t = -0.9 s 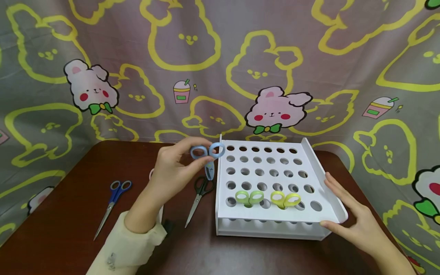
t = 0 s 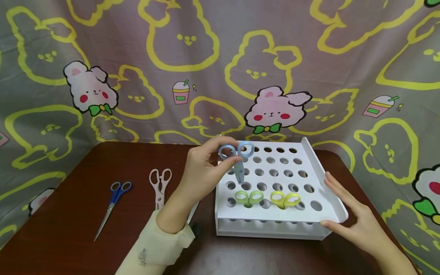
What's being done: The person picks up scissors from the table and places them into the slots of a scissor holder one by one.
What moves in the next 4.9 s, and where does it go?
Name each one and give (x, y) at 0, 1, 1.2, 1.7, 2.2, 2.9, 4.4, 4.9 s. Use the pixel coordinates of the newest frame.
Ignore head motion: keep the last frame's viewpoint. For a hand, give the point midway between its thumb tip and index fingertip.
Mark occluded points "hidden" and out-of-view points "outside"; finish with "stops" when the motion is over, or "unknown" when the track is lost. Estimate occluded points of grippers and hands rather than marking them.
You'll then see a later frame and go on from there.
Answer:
light blue scissors: (237, 160) (271, 166) (272, 166) (276, 166) (279, 174) (281, 183) stops
left hand: (241, 154) (275, 160) (276, 161) (281, 161) (284, 170) (284, 180) (228, 156) (198, 159)

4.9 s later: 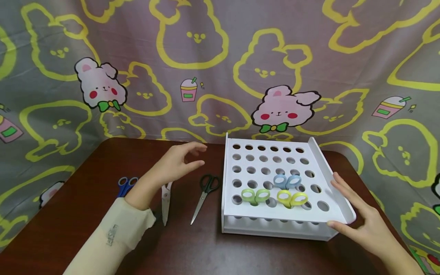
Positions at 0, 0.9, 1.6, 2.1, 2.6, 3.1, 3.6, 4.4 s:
black-handled scissors: (204, 193) (204, 193) (205, 194) (203, 194) (200, 194) (195, 194) (191, 188) (186, 177)
left hand: (205, 156) (209, 179) (213, 183) (210, 185) (209, 184) (204, 182) (199, 174) (191, 162)

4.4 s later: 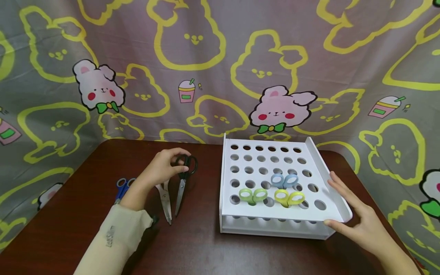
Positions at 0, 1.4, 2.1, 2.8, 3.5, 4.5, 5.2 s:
black-handled scissors: (184, 177) (186, 146) (199, 138) (224, 143) (241, 157) (250, 174) (250, 176)
left hand: (189, 162) (178, 129) (189, 121) (217, 128) (237, 143) (251, 162) (251, 166)

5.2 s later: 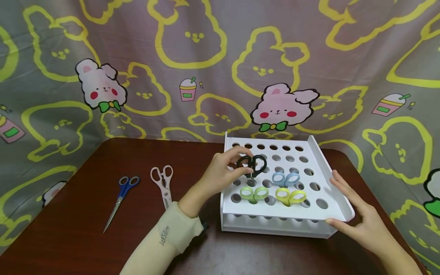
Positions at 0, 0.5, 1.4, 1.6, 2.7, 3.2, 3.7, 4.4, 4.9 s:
left hand: (253, 165) (253, 168) (254, 169) (252, 168) (182, 157) (166, 164) (163, 169) (167, 175) (169, 174)

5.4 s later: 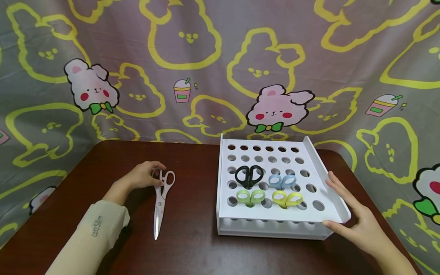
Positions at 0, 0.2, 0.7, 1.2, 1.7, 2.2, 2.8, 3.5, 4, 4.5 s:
pale pink kitchen scissors: (161, 199) (161, 199) (162, 197) (163, 196) (164, 188) (168, 177) (170, 161) (182, 147) (192, 138) (203, 128)
left hand: (164, 177) (166, 178) (170, 174) (171, 172) (169, 161) (168, 150) (164, 135) (173, 124) (181, 116) (192, 106)

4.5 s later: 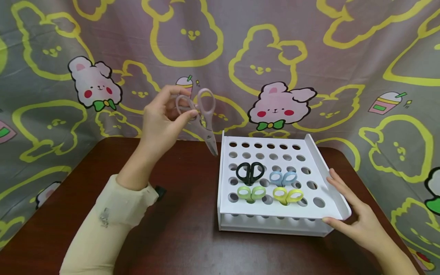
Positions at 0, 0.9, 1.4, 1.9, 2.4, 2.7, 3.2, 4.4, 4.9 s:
pale pink kitchen scissors: (203, 125) (225, 120) (249, 123) (264, 136) (276, 137) (279, 141) (281, 150) (283, 158) (282, 159)
left hand: (194, 103) (217, 98) (245, 104) (264, 117) (276, 118) (280, 121) (286, 132) (286, 145) (282, 142)

